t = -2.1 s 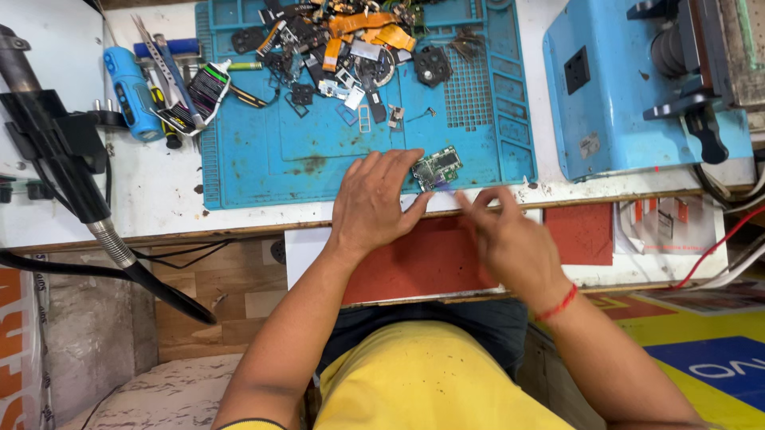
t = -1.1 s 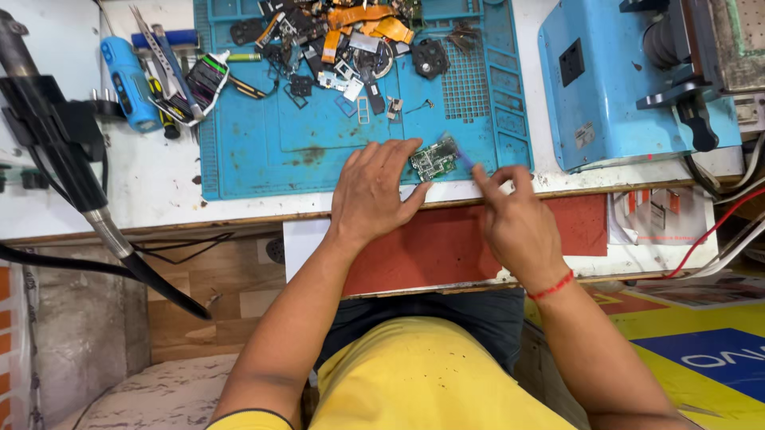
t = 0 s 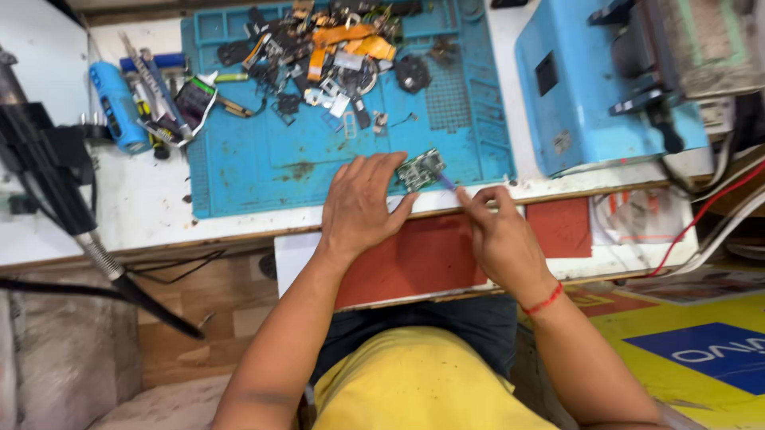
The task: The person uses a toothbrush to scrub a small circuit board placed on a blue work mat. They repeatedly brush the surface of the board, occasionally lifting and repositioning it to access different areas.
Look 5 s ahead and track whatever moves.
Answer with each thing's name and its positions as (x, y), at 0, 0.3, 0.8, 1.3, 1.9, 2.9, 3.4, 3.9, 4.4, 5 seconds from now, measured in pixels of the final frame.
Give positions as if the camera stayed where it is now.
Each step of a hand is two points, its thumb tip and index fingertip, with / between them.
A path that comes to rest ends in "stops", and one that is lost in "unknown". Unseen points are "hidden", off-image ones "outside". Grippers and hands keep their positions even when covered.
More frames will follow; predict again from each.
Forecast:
purple toothbrush: (463, 196) (462, 192) (460, 205) (454, 204) (448, 207) (461, 189) (453, 205) (450, 208) (463, 194) (444, 208)
left hand: (413, 197)/(399, 157) (412, 204)/(397, 169) (417, 205)/(399, 172) (417, 201)/(400, 168) (417, 198)/(398, 167) (415, 205)/(400, 173) (419, 204)/(401, 171) (420, 201)/(404, 169) (423, 203)/(406, 173) (422, 194)/(406, 163)
right hand: (471, 223)/(456, 195) (474, 225)/(454, 190) (467, 232)/(453, 200) (469, 229)/(446, 194) (450, 237)/(443, 206) (471, 221)/(458, 192) (461, 230)/(448, 196) (466, 231)/(444, 199) (478, 224)/(461, 189) (459, 226)/(438, 192)

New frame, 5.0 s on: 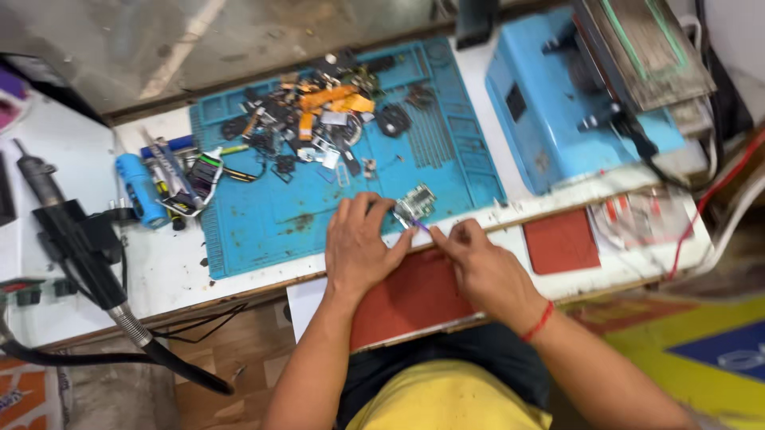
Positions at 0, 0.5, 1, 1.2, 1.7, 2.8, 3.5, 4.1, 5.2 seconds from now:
purple toothbrush: (438, 236) (435, 236) (441, 236) (435, 242) (448, 219) (458, 216) (443, 219) (427, 221) (464, 251)
right hand: (455, 252)/(428, 221) (457, 254)/(427, 223) (462, 256)/(438, 227) (451, 261)/(427, 234) (469, 247)/(443, 220) (474, 242)/(453, 218) (469, 246)/(441, 222) (467, 255)/(429, 225) (469, 265)/(462, 242)

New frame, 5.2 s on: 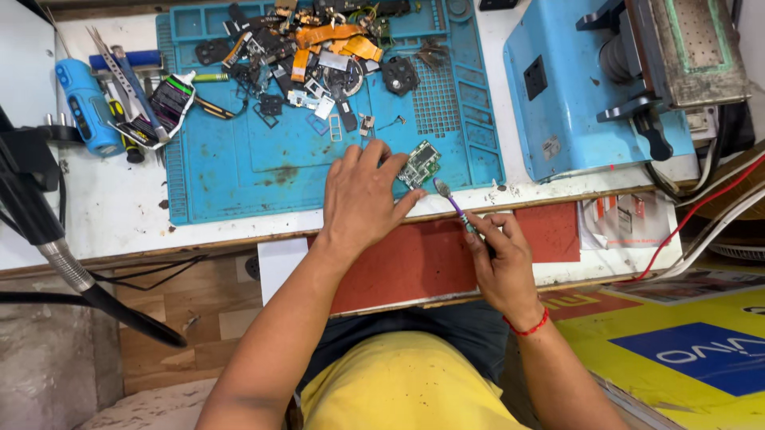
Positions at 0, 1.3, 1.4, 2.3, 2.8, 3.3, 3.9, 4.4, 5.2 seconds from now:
purple toothbrush: (467, 222) (442, 212) (445, 220) (466, 220) (460, 201) (448, 205) (458, 184) (449, 209) (447, 208)
blue silicone work mat: (327, 103) (336, 109) (338, 112) (352, 111) stops
left hand: (419, 196)/(402, 160) (356, 205)/(370, 196) (364, 209)/(373, 205) (426, 201)/(406, 173) (428, 203)/(407, 169) (424, 199)/(406, 169) (418, 202)/(415, 190) (420, 205)/(415, 194) (417, 207)/(415, 198)
right hand: (470, 237)/(468, 213) (454, 204)/(443, 181) (452, 210)/(445, 195) (478, 237)/(464, 206) (465, 227)/(449, 190) (454, 221)/(438, 189) (462, 207)/(448, 174) (457, 223)/(436, 196) (460, 219)/(431, 191)

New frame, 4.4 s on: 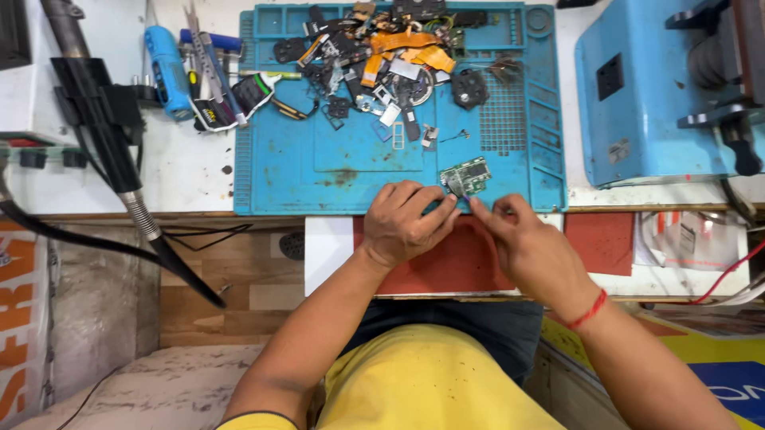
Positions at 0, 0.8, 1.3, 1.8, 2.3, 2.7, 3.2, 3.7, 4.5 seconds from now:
purple toothbrush: (482, 213) (480, 211) (481, 218) (486, 214) (487, 217) (500, 195) (485, 216) (492, 206) (511, 188)
left hand: (454, 206)/(450, 194) (450, 208)/(449, 198) (456, 208)/(446, 162) (455, 201)/(449, 167) (454, 203)/(443, 171) (451, 202)/(439, 170) (451, 203)/(440, 169) (454, 202)/(443, 169) (455, 201)/(438, 175)
right hand: (489, 227)/(470, 198) (492, 224)/(465, 193) (492, 232)/(469, 199) (493, 231)/(473, 196) (499, 231)/(476, 195) (501, 217)/(487, 184) (496, 236)/(475, 199) (510, 224)/(486, 191) (508, 217)/(497, 181)

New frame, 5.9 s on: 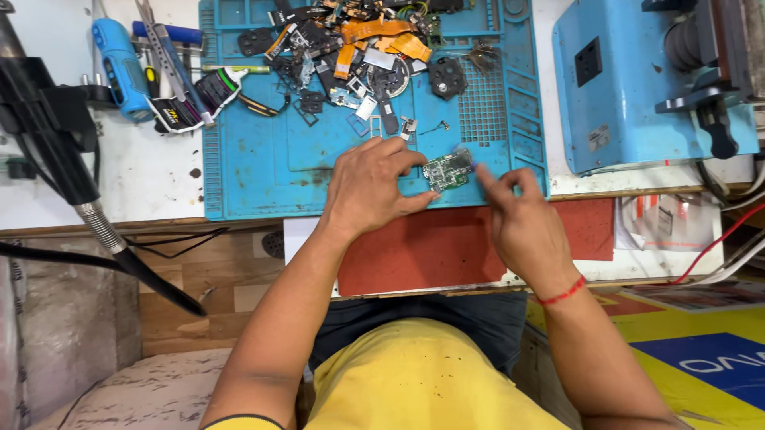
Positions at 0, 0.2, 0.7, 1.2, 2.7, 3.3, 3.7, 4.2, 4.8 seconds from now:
purple toothbrush: (490, 183) (478, 200) (483, 206) (468, 201) (475, 210) (484, 185) (473, 204) (469, 220) (473, 214)
right hand: (487, 211)/(473, 175) (477, 223)/(464, 189) (486, 223)/(465, 189) (480, 226)/(458, 187) (470, 227)/(460, 190) (481, 212)/(469, 173) (480, 218)/(461, 184) (466, 230)/(454, 193) (480, 234)/(464, 194)

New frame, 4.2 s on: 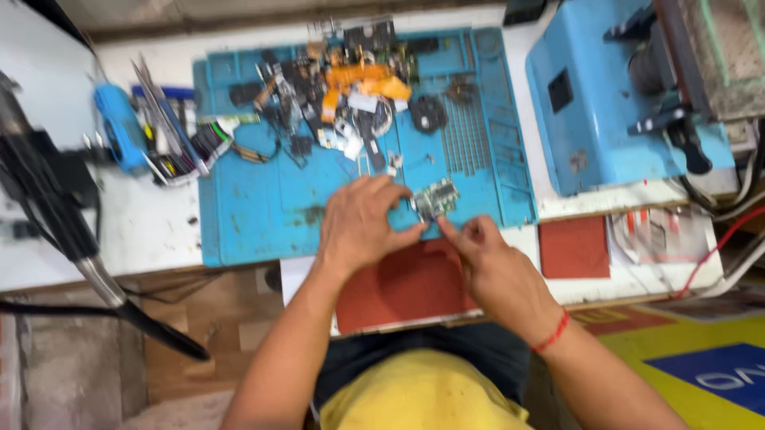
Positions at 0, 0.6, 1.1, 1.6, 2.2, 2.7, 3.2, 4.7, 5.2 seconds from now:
purple toothbrush: (454, 235) (458, 228) (472, 205) (470, 211) (461, 221) (455, 230) (456, 223) stops
right hand: (453, 245)/(438, 210) (467, 248)/(448, 210) (472, 223)/(457, 191) (471, 234)/(456, 202) (461, 240)/(445, 206) (465, 239)/(443, 208) (466, 237)/(441, 205) (468, 233)/(448, 205) (463, 233)/(439, 201)

